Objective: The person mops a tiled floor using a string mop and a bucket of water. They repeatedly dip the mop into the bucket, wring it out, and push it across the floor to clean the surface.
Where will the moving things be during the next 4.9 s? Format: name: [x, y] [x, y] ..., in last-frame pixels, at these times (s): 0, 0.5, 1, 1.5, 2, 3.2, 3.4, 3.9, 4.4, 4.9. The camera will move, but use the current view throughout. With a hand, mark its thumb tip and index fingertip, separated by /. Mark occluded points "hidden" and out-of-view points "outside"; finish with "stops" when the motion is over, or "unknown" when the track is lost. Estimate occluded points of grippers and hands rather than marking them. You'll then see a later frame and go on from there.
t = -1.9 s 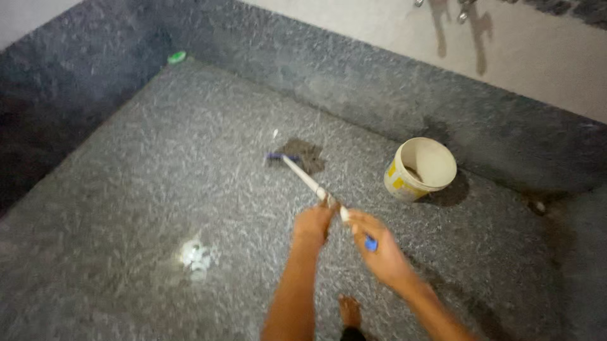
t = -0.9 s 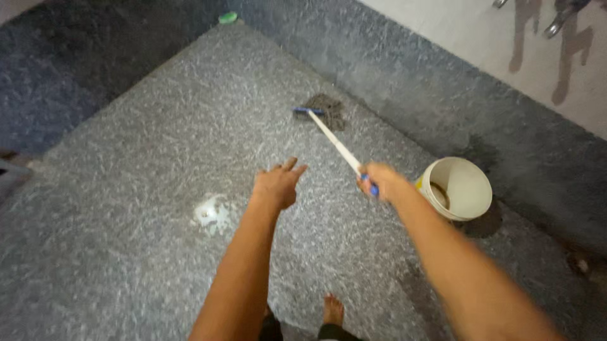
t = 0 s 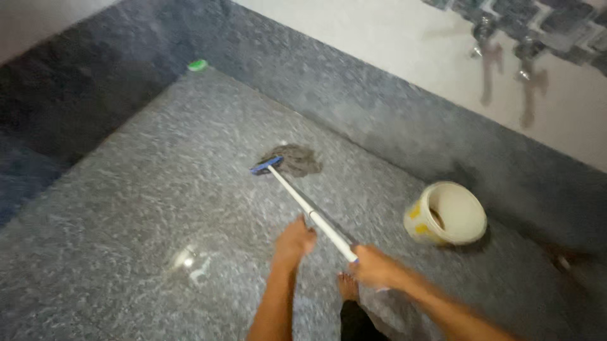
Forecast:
string mop with white and blue handle: [299, 199] [290, 160] [290, 189] [283, 175] [273, 139] [266, 202] [252, 189] [243, 157] [261, 198] [249, 166]
left hand: [314, 229]/[301, 216] [316, 190]/[318, 195] [303, 229]/[300, 229] [298, 199]/[300, 206] [284, 159]/[284, 166] [297, 239]/[278, 229] [277, 227]/[260, 217] [267, 183]/[262, 185] [286, 242]/[280, 242] [268, 204]/[263, 204]
right hand: [353, 265]/[354, 259] [335, 197]/[331, 201] [354, 161]/[355, 163] [351, 137]/[353, 136] [345, 127]/[346, 124] [337, 147]/[333, 142] [335, 137]/[332, 135] [326, 135]/[324, 131] [328, 144]/[324, 138] [320, 130]/[318, 125]

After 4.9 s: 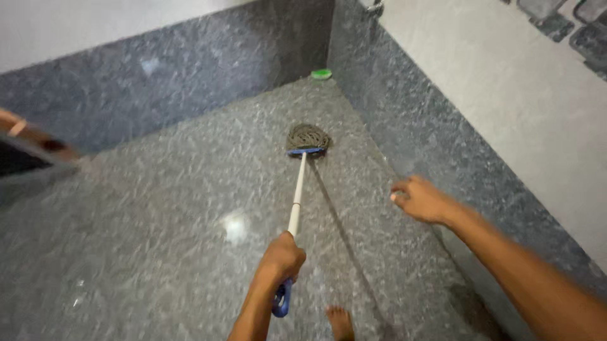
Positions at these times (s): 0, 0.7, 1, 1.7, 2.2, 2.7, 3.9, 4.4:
string mop with white and blue handle: [297, 201] [286, 192] [275, 248] [293, 175] [296, 135] [261, 192] [272, 139] [244, 137]
left hand: [295, 253]/[292, 248] [283, 252]/[281, 261] [268, 328]/[257, 321] [284, 231]/[281, 228] [291, 178]/[288, 187] [245, 241]/[238, 256] [255, 174]/[253, 184] [222, 172]/[218, 180]
right hand: [394, 198]/[394, 189] [392, 216]/[391, 206] [402, 261]/[401, 242] [402, 211]/[410, 214] [402, 207]/[405, 200] [392, 197]/[395, 189] [353, 169]/[358, 164] [345, 226]/[357, 222]

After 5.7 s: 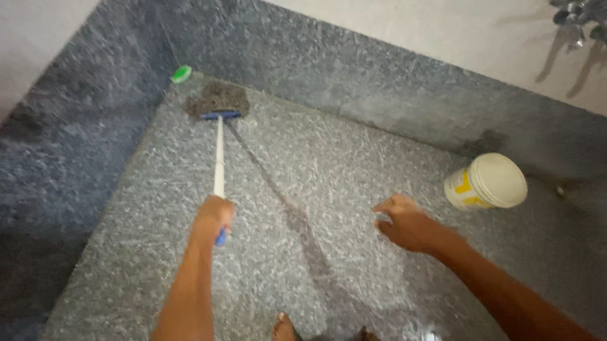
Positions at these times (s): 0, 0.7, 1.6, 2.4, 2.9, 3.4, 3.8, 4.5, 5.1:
string mop with white and blue handle: [219, 163] [231, 223] [254, 182] [254, 237] [268, 175] [237, 221] [227, 270] [239, 220] [250, 274]
left hand: [227, 208]/[226, 217] [203, 304]/[188, 294] [211, 237]/[209, 220] [220, 302]/[211, 296] [252, 219]/[247, 224] [217, 282]/[210, 289] outside/[178, 338] [197, 272]/[193, 267] outside
right hand: [379, 225]/[376, 211] [351, 216]/[349, 203] [408, 233]/[406, 219] [418, 276]/[417, 260] [382, 285]/[386, 269] [351, 327]/[358, 309] outside outside outside

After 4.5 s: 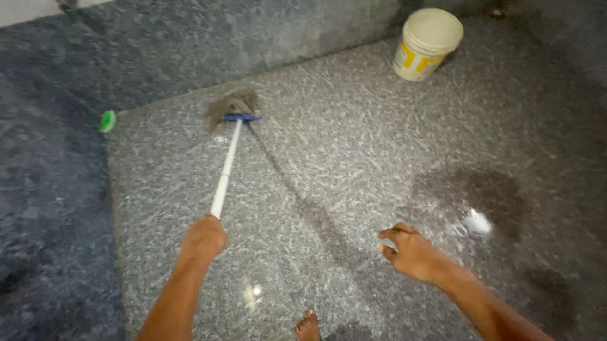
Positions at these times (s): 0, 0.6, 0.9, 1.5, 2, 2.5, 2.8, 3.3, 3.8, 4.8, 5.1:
string mop with white and blue handle: [225, 174] [256, 199] [308, 215] [350, 123] [353, 141] [367, 204] [357, 188] [359, 135] [328, 161] [451, 118] [421, 114]
left hand: [217, 234]/[212, 234] [241, 284]/[235, 280] [273, 297]/[267, 285] [343, 166]/[339, 164] [356, 187]/[351, 185] [332, 261]/[328, 248] [303, 233]/[305, 217] [327, 176]/[328, 169] [264, 190]/[273, 182] [426, 145]/[420, 142] [377, 137]/[377, 128]
right hand: [383, 251]/[382, 237] [379, 259]/[378, 246] [411, 237]/[409, 226] [481, 250]/[479, 241] [463, 236]/[459, 222] [471, 213]/[466, 201] [474, 212]/[469, 200] [444, 241]/[448, 231] [378, 243]/[384, 230] [537, 236]/[550, 234] [487, 223]/[499, 220]

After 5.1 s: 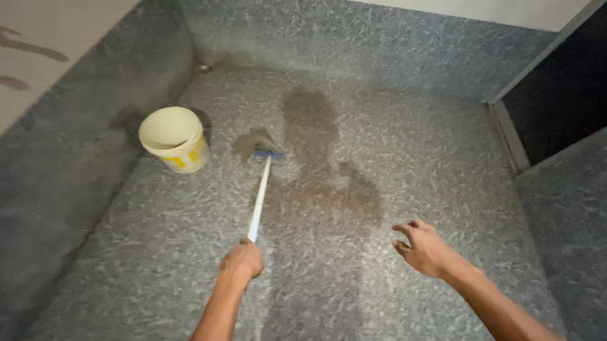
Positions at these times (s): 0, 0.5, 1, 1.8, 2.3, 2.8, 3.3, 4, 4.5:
string mop with white and blue handle: [260, 201] [235, 250] [263, 192] [262, 163] [238, 189] [256, 155] [257, 137] [230, 155] [261, 125]
left hand: [251, 258]/[240, 247] [219, 310]/[218, 302] [253, 256]/[244, 246] [253, 207]/[246, 204] [216, 240]/[214, 231] [250, 196]/[244, 195] [244, 174]/[237, 165] [215, 192]/[213, 191] [254, 161]/[252, 162]
right hand: [395, 246]/[394, 230] [337, 268]/[337, 250] [351, 210]/[347, 196] [348, 184]/[349, 172] [309, 200]/[311, 187] [327, 171]/[328, 163] [350, 169]/[354, 164] [296, 165]/[298, 156] [321, 151]/[324, 146]

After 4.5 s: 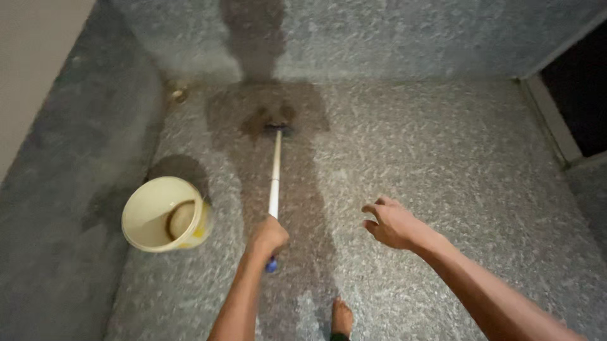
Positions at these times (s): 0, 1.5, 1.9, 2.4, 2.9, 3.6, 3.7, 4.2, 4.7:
string mop with white and blue handle: [275, 178] [213, 193] [204, 169] [242, 111] [238, 146] [331, 147] [336, 147] [319, 139] [304, 167]
left hand: [277, 231]/[273, 226] [197, 228]/[194, 226] [157, 210]/[166, 199] [214, 139]/[216, 135] [179, 171]/[202, 156] [300, 184]/[304, 164] [304, 183]/[307, 164] [278, 171]/[284, 159] [253, 185]/[258, 181]
right hand: [366, 222]/[365, 208] [310, 226]/[317, 207] [305, 195]/[314, 182] [285, 184]/[299, 174] [294, 200]/[308, 192] [379, 272]/[394, 261] [387, 278]/[402, 268] [350, 252]/[360, 244] [355, 260]/[371, 252]

